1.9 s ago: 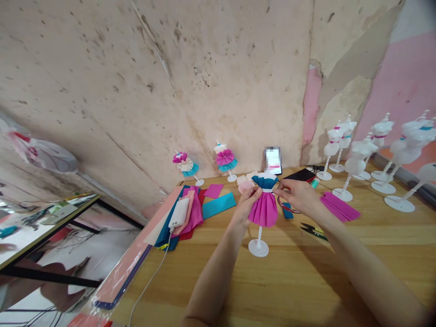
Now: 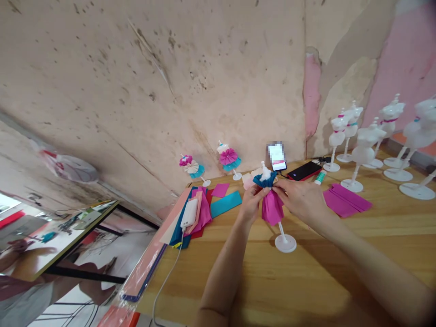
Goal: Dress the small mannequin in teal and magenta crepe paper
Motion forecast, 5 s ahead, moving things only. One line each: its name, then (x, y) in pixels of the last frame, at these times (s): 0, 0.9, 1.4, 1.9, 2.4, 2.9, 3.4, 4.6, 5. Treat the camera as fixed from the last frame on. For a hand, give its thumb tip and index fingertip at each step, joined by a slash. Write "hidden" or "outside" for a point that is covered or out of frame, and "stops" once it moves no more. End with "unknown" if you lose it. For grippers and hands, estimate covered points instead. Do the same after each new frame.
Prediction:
small white mannequin in teal crepe top and magenta skirt: (270, 199) (265, 202) (265, 208) (268, 211) (270, 212) (275, 208) (275, 201) (268, 199) (266, 207)
left hand: (269, 189)/(270, 182) (258, 195)/(261, 185) (258, 201)/(262, 187) (256, 188)/(260, 184) (260, 206)/(266, 192) (265, 196)/(264, 196) (265, 189)/(269, 186) (270, 191)/(254, 174) (269, 192)/(263, 181)
right hand: (277, 187)/(277, 187) (274, 195)/(281, 195) (272, 189)/(278, 191) (272, 191)/(277, 192) (272, 192)/(279, 192) (277, 189)/(283, 189) (279, 186)/(284, 187) (275, 190)/(274, 191) (274, 196)/(271, 196)

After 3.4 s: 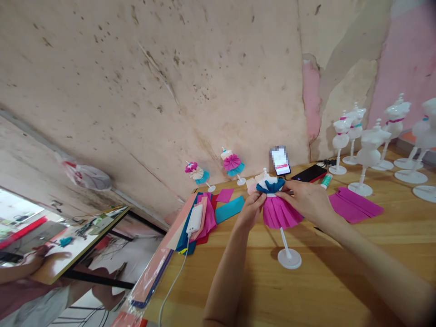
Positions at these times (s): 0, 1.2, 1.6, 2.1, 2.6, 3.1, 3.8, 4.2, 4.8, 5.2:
small white mannequin in teal crepe top and magenta skirt: (277, 206) (269, 204) (268, 213) (269, 211) (266, 208) (257, 210) (257, 213) (266, 208) (271, 201) (273, 202)
left hand: (266, 194)/(271, 192) (271, 196)/(254, 179) (269, 198)/(264, 186) (268, 197)/(269, 191) (258, 198)/(262, 191) (252, 203)/(254, 189) (254, 206)/(257, 191) (264, 200)/(264, 190) (263, 192)/(267, 191) (269, 195)/(267, 190)
right hand: (279, 191)/(285, 192) (275, 196)/(275, 196) (274, 201)/(272, 202) (277, 200)/(272, 198) (300, 185)/(295, 178) (303, 208)/(304, 209) (304, 196)/(305, 189) (268, 197)/(262, 190) (272, 193)/(269, 181) (271, 194)/(269, 179)

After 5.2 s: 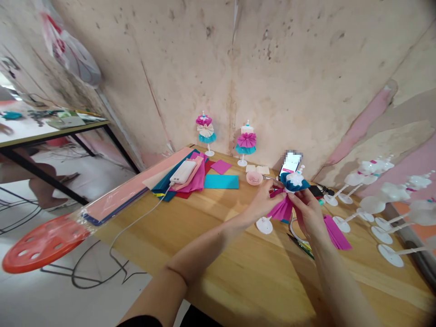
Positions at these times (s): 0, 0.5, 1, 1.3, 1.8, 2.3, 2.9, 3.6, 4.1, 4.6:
left hand: (286, 194)/(285, 188) (285, 197)/(287, 193) (282, 195)/(281, 195) (281, 195)/(282, 195) (280, 195)/(281, 195) (281, 198)/(282, 197) (283, 199)/(283, 200) (282, 200)/(279, 200) (278, 204)/(282, 204) (277, 207)/(281, 206)
right hand: (291, 194)/(293, 179) (289, 195)/(290, 185) (283, 197)/(287, 188) (283, 198)/(287, 189) (286, 197)/(287, 189) (282, 198)/(286, 190) (280, 201)/(285, 195) (292, 197)/(293, 185) (292, 198)/(294, 185) (289, 198)/(290, 186)

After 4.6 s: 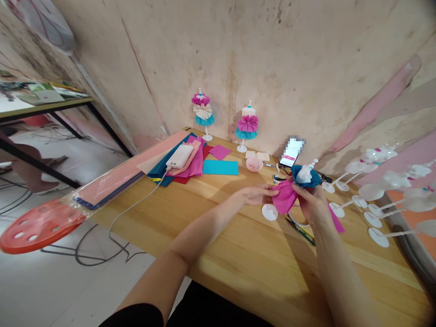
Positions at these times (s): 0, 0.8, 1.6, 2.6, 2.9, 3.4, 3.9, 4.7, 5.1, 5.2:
left hand: (280, 193)/(283, 193) (288, 178)/(287, 178) (285, 178)/(286, 180) (281, 179)/(282, 180) stops
right hand: (294, 184)/(295, 173) (294, 182)/(291, 188) (292, 183)/(285, 179) (290, 184)/(285, 181) (291, 183)/(286, 180) (292, 184)/(291, 181) stops

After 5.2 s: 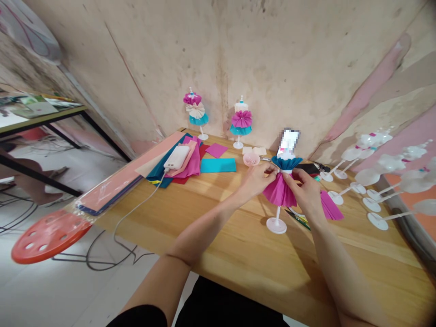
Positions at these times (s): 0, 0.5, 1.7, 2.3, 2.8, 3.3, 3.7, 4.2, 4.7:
right hand: (286, 174)/(286, 172) (290, 177)/(288, 175) (287, 178)/(289, 181) stops

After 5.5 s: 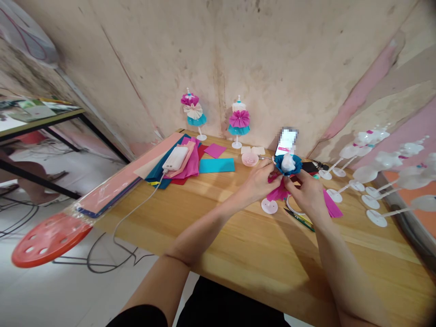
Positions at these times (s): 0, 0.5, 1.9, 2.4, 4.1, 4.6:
small white mannequin in teal crepe top and magenta skirt: (281, 181) (281, 181) (281, 182) (280, 182) (272, 187) (275, 183)

